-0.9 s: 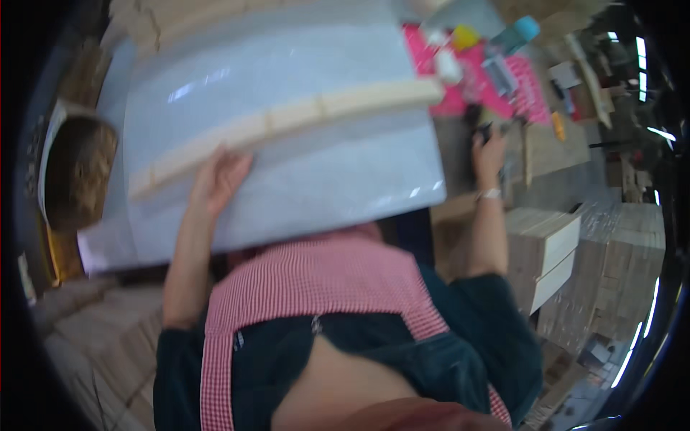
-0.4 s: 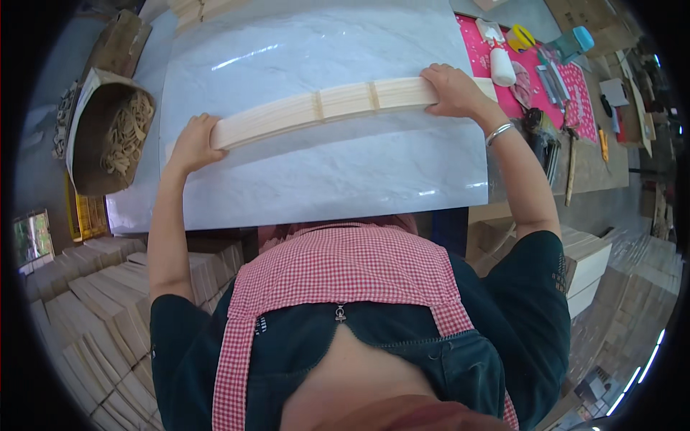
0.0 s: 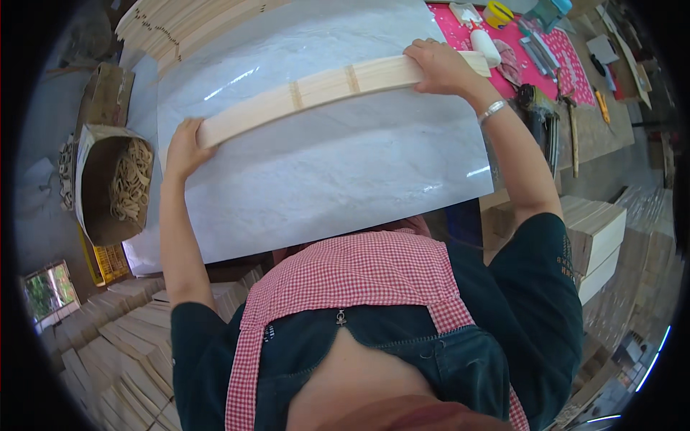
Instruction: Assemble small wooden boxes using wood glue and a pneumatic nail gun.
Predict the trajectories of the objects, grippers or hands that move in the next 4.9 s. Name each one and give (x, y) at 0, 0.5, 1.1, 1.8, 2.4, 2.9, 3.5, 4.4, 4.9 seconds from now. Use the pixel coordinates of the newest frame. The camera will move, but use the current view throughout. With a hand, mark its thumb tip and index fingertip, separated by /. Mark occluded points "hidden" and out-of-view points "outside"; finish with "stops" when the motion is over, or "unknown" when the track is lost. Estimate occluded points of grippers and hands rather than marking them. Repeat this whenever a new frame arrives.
bundle of grooved wooden slats: (321, 88) (331, 126) (332, 137) (334, 137) (332, 131) (330, 130) (324, 136) (326, 137) (331, 133)
left hand: (211, 147)/(205, 122) (230, 201)/(216, 175) (242, 219)/(222, 197) (221, 220)/(194, 206) (206, 211)/(182, 206) (192, 185)/(180, 186) (188, 162)/(178, 162) (190, 137)/(180, 137) (306, 178)/(286, 131)
right hand: (419, 82)/(412, 59) (429, 143)/(424, 110) (430, 171)/(435, 139) (460, 150)/(471, 135) (484, 139)/(491, 131) (478, 115)/(484, 108) (476, 89)/(480, 87) (465, 69)/(472, 69) (392, 66)/(403, 46)

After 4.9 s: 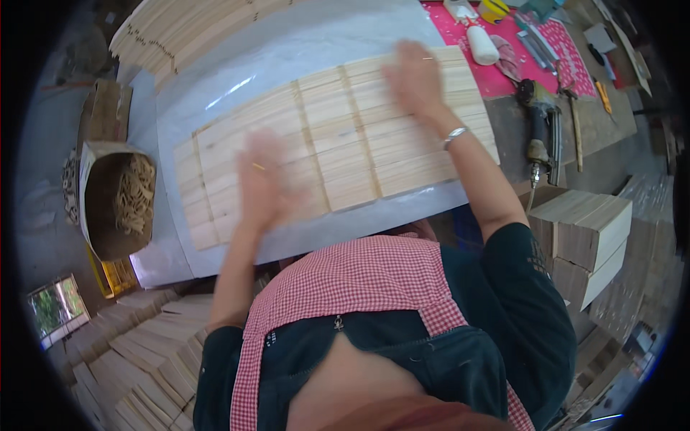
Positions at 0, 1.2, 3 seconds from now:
bundle of grooved wooden slats: (329, 140) (326, 101) (326, 101)
white glue bottle: (481, 44) (482, 39) (500, 75)
left hand: (307, 188)/(283, 141) (338, 173)/(323, 128) unknown
right hand: (386, 67)/(395, 46) (473, 38)/(493, 40) (504, 69)/(512, 76)

